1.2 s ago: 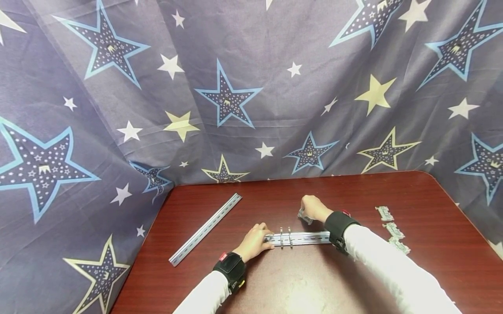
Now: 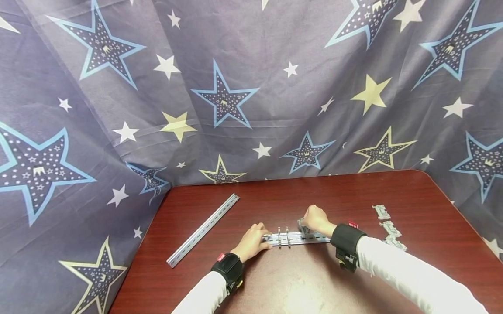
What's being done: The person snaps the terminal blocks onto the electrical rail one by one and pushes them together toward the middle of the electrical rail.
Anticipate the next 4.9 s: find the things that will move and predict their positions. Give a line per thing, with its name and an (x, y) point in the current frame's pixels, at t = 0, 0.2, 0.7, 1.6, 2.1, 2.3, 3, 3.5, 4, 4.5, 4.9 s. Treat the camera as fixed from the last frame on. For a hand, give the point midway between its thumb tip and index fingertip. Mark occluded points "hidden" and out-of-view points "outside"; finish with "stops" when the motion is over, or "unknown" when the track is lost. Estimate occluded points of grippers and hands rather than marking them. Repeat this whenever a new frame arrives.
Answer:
right hand: (294, 223) (293, 226) (293, 231) (292, 229) (292, 226) (291, 226) (287, 228) (298, 224) (307, 225) (321, 229) (327, 231)

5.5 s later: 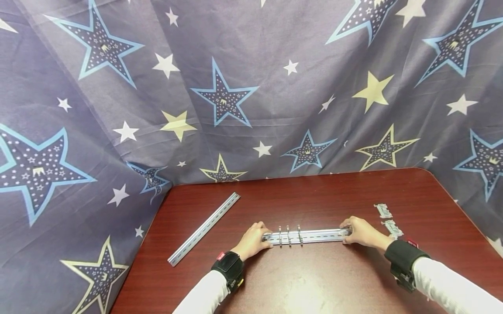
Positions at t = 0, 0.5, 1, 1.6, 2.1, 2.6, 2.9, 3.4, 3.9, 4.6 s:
gray terminal block: (300, 235) (300, 235) (300, 235) (301, 235) (300, 236) (304, 236) (309, 236) (314, 235) stops
left hand: (264, 239) (262, 235) (278, 222) (292, 229) (293, 232) (296, 232) (300, 231) (305, 231) (305, 231) (293, 229)

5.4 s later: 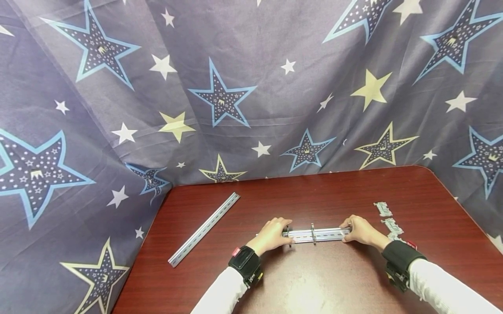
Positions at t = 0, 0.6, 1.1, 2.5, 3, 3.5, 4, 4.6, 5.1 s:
gray terminal block: (289, 235) (289, 236) (290, 236) (306, 234) stops
left hand: (283, 229) (280, 232) (281, 232) (297, 231) (300, 231) (299, 229) (286, 228) (274, 230) (272, 232)

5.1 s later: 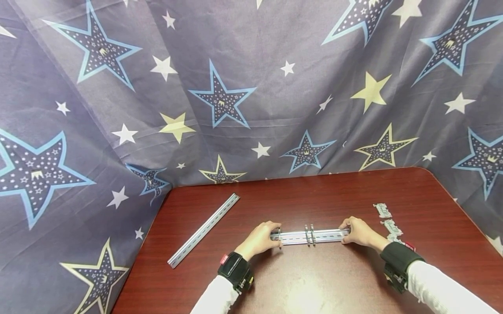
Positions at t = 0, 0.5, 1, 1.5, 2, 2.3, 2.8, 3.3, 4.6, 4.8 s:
gray terminal block: (280, 236) (280, 237) (280, 237) (280, 237) (281, 237) (296, 236) (303, 236) stops
left hand: (272, 233) (271, 234) (272, 234) (272, 234) (275, 234) (287, 233) (296, 233) (297, 232) (266, 239) (264, 240)

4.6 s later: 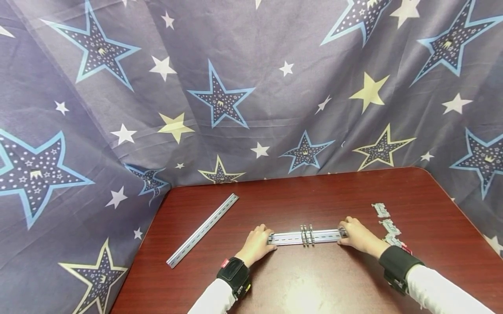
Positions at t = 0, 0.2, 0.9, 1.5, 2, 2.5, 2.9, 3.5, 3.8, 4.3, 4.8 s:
slotted metal rail: (305, 237) (305, 237) (303, 231) (300, 219) (299, 209) (298, 205) (297, 203) (297, 201) stops
gray terminal block: (312, 235) (312, 235) (310, 229) (306, 216) (305, 207) (304, 203) (303, 201) stops
gray terminal block: (307, 235) (306, 235) (304, 229) (302, 216) (300, 207) (299, 203) (299, 201) stops
gray terminal block: (303, 235) (302, 235) (301, 230) (298, 217) (296, 208) (296, 203) (296, 201) stops
left hand: (265, 239) (263, 240) (261, 234) (260, 222) (260, 213) (261, 209) (260, 206) (261, 205) stops
right hand: (327, 236) (327, 235) (325, 230) (321, 217) (317, 209) (316, 205) (316, 202) stops

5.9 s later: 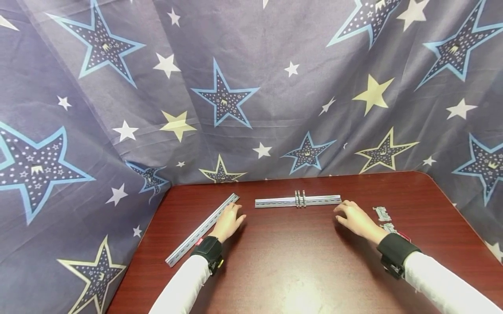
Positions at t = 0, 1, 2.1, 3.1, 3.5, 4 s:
slotted metal rail: (204, 229) (204, 227) (203, 228) (207, 223) (219, 218) (236, 218)
left hand: (235, 210) (203, 223) (196, 228) (199, 224) (210, 219) (227, 219)
right hand: (325, 214) (338, 229) (341, 236) stops

